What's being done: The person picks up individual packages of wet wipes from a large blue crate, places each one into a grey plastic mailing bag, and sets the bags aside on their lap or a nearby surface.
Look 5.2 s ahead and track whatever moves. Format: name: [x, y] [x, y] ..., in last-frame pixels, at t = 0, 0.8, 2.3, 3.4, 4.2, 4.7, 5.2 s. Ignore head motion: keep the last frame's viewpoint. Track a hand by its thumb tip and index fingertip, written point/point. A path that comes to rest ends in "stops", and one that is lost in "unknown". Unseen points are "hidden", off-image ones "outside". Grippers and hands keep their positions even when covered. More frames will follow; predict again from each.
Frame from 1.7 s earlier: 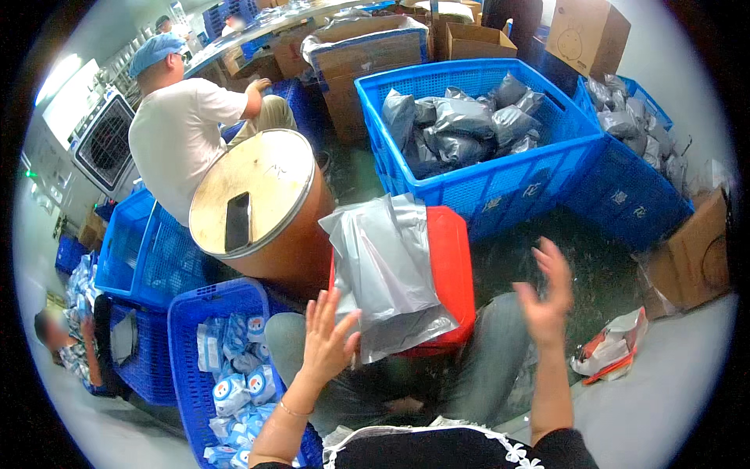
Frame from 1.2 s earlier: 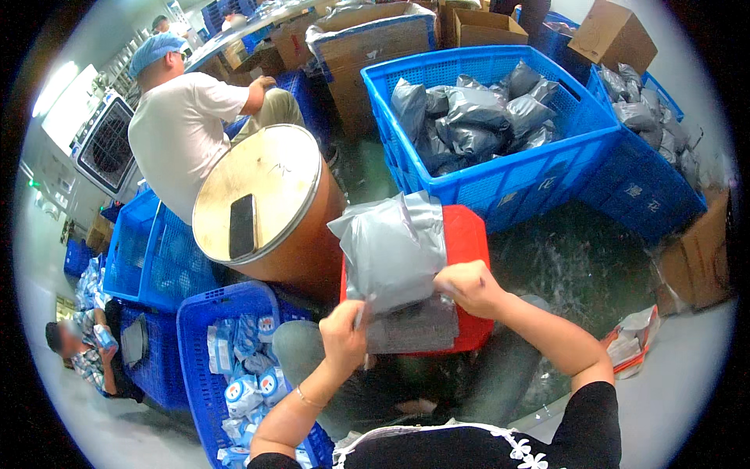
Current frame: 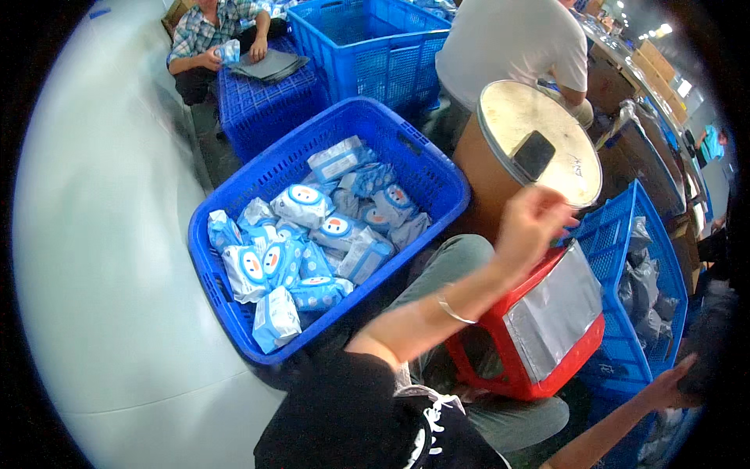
blue and white wet wipes pack: hidden hidden [526, 349] [515, 358] [597, 418] [593, 433] [587, 351]
grey plastic mailing bag: [555, 307] [555, 307] [555, 307] [555, 307] [555, 307] [563, 299] [569, 275]
left hand: [567, 205]/[567, 203] [364, 250]/[374, 239] [498, 349]/[516, 315] [495, 359]/[500, 331] [553, 337]/[584, 310] [550, 327]/[566, 306] [539, 326]/[554, 311]

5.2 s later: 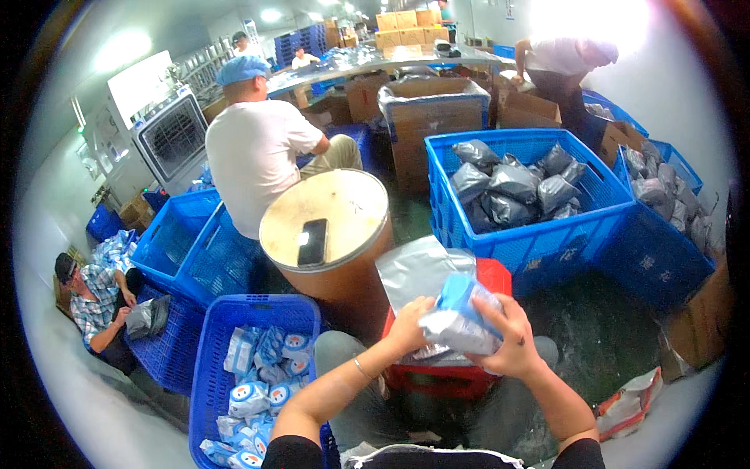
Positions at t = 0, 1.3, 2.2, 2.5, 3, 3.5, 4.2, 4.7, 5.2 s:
blue and white wet wipes pack: [462, 317] [477, 319] [465, 343] hidden hidden hidden hidden hidden hidden
grey plastic mailing bag: [420, 277] [450, 259] [452, 299] [444, 309] [445, 311] [441, 310] [443, 307] [442, 314] [451, 314]
thin adhesive liner strip: hidden hidden hidden hidden hidden hidden hidden [532, 344] [608, 346]
left hand: [439, 329]/[437, 309] [433, 317]/[430, 297] [465, 371]/[472, 361] [445, 378]/[453, 374] [418, 367]/[427, 375] [414, 365]/[422, 374] [422, 370]/[426, 376] [421, 369]/[427, 379] [423, 370]/[428, 382]
right hand: [472, 352]/[475, 301] [464, 335]/[494, 290] [473, 353]/[496, 309] [479, 343]/[486, 315] [429, 384]/[429, 373] [424, 383]/[427, 376] [430, 382]/[431, 376] [556, 336]/[561, 339] [614, 338]/[616, 344]

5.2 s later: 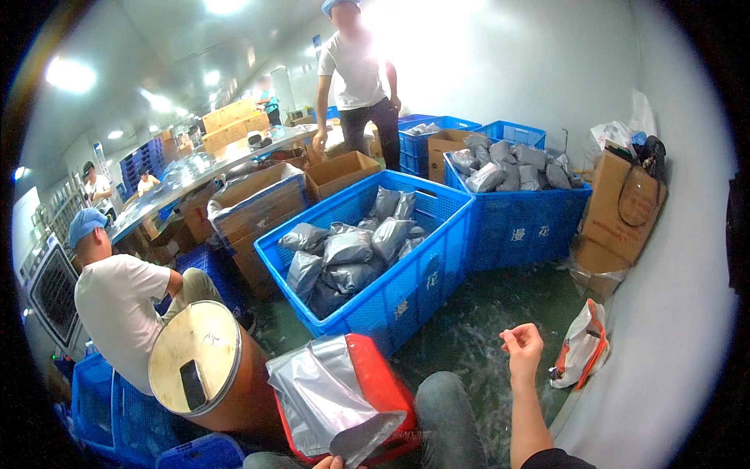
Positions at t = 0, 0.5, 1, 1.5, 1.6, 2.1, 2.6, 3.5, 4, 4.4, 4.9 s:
grey plastic mailing bag: [330, 401] [329, 402] [331, 406] [318, 391] [316, 390] [321, 385] [313, 384] [492, 277] [480, 128] hidden hidden
thin adhesive liner strip: [505, 340] [491, 346] hidden hidden hidden hidden hidden hidden hidden hidden hidden
left hand: [338, 456]/[351, 463] [340, 461]/[353, 468] [320, 456]/[311, 443] [335, 446]/[328, 443] [323, 428]/[317, 434] [305, 406]/[309, 418] [307, 407]/[302, 402] [338, 419]/[330, 413] [350, 424]/[339, 411] [341, 433]/[324, 413] outside
right hand: [506, 330]/[512, 333] [489, 337]/[494, 339] [434, 341]/[425, 309] [379, 403]/[361, 404] [362, 393]/[364, 390] [343, 370]/[362, 385] [321, 389]/[325, 356] [500, 316]/[541, 300] [474, 186]/[486, 161] [397, 383]/[395, 377] [386, 398]/[384, 395]

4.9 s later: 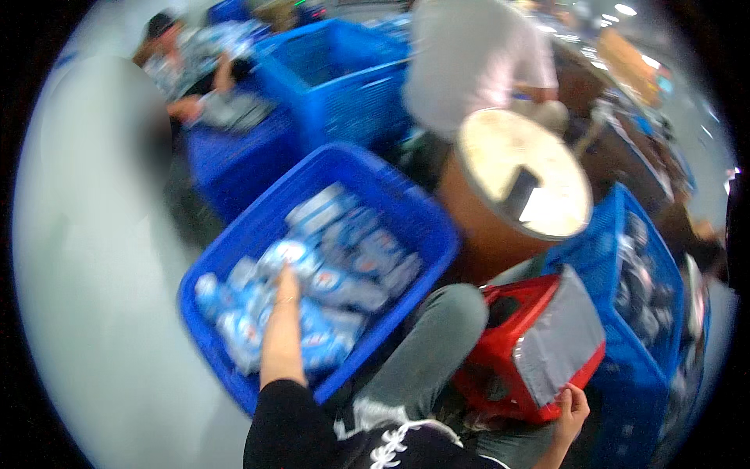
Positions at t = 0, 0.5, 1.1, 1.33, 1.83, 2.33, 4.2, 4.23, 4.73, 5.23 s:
blue and white wet wipes pack: [289, 258] [273, 256] [332, 262] [537, 382] outside [584, 447] [569, 375] [568, 375] [565, 381] [572, 398]
grey plastic mailing bag: [560, 337] [560, 337] [560, 337] [560, 337] [560, 337] [558, 323] [575, 309] [575, 307] [577, 308] [605, 308]
left hand: [286, 260]/[276, 274] [279, 240]/[293, 245] [321, 288]/[326, 275] [488, 385]/[500, 356] [538, 345]/[564, 323] [538, 368]/[555, 335] [561, 337]/[561, 333] [562, 336]/[562, 333] [550, 347]/[548, 344] [550, 347]/[561, 335]
right hand: [567, 391]/[565, 386] [554, 408]/[553, 403] [504, 384]/[515, 348] [535, 406]/[536, 352] outside/[573, 466] [591, 453]/[590, 432] [540, 395]/[567, 359] [541, 396]/[567, 361] [546, 372]/[577, 350] [562, 381]/[601, 363]

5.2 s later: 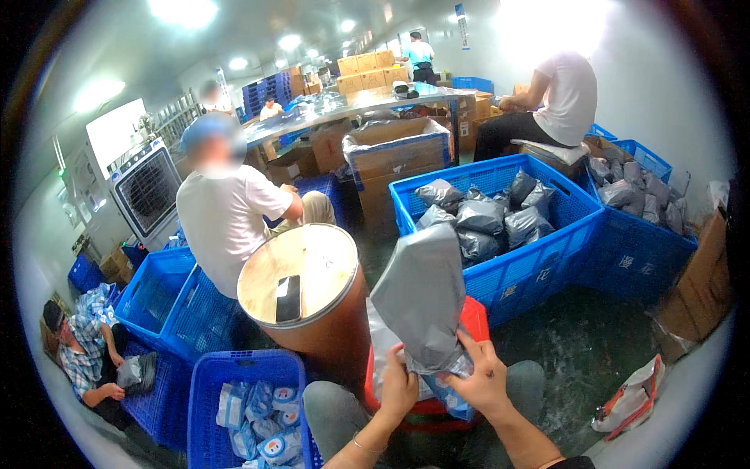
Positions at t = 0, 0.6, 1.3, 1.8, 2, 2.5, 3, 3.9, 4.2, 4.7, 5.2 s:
grey plastic mailing bag: [422, 299] [404, 326] [422, 324] [419, 336] [417, 332] [427, 340] [426, 342] [423, 315] [424, 315] [456, 306] [518, 161]
left hand: [411, 365]/[407, 351] [431, 386]/[438, 382] [429, 391]/[438, 385] [425, 394]/[436, 380] [425, 395]/[437, 385] [428, 393]/[434, 395] [412, 391]/[415, 397] [405, 342]/[404, 353] [403, 341]/[399, 343] [408, 345]/[407, 344] [409, 365]/[395, 336]
right hand: [442, 377]/[461, 333] [472, 403]/[472, 334] [454, 388]/[471, 350] [457, 363]/[465, 352] [441, 367]/[452, 325] [490, 361]/[491, 355] [495, 386]/[501, 377] [458, 323]/[459, 336] [448, 311]/[450, 316] [454, 347]/[491, 296] [504, 250]/[514, 222]

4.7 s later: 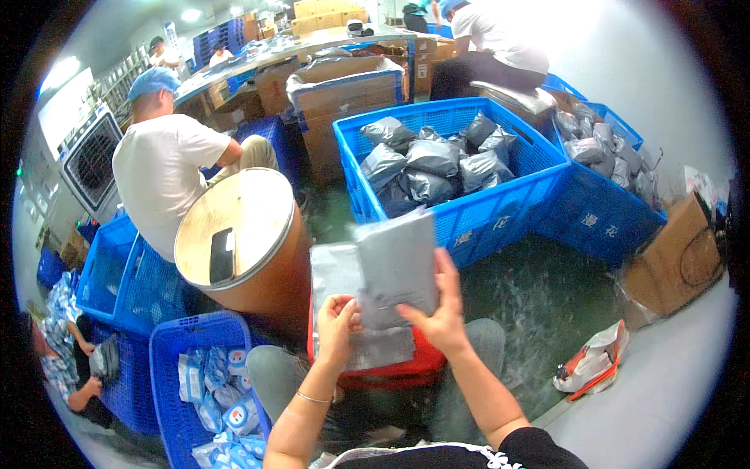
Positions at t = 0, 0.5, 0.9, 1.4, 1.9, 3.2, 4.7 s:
grey plastic mailing bag: [397, 267] [491, 87] hidden hidden hidden hidden hidden
blue and white wet wipes pack: hidden hidden hidden [229, 402] [238, 402] [523, 331] [406, 337]
grey plastic mailing bag: [337, 279] [337, 279] [337, 279] [337, 279] [337, 279] [356, 298] [340, 278]
left hand: [352, 302]/[352, 300] [356, 324]/[339, 291] [368, 319]/[342, 287] [243, 414]/[231, 398] [251, 417]/[229, 399] [367, 332]/[354, 305] [362, 345]/[347, 325]
right hand: [401, 309]/[444, 249] [461, 196]/[474, 164] [387, 310]/[384, 282] [411, 279]/[425, 246] [380, 330]/[406, 280] [521, 368]/[529, 330] [393, 355]/[403, 305]

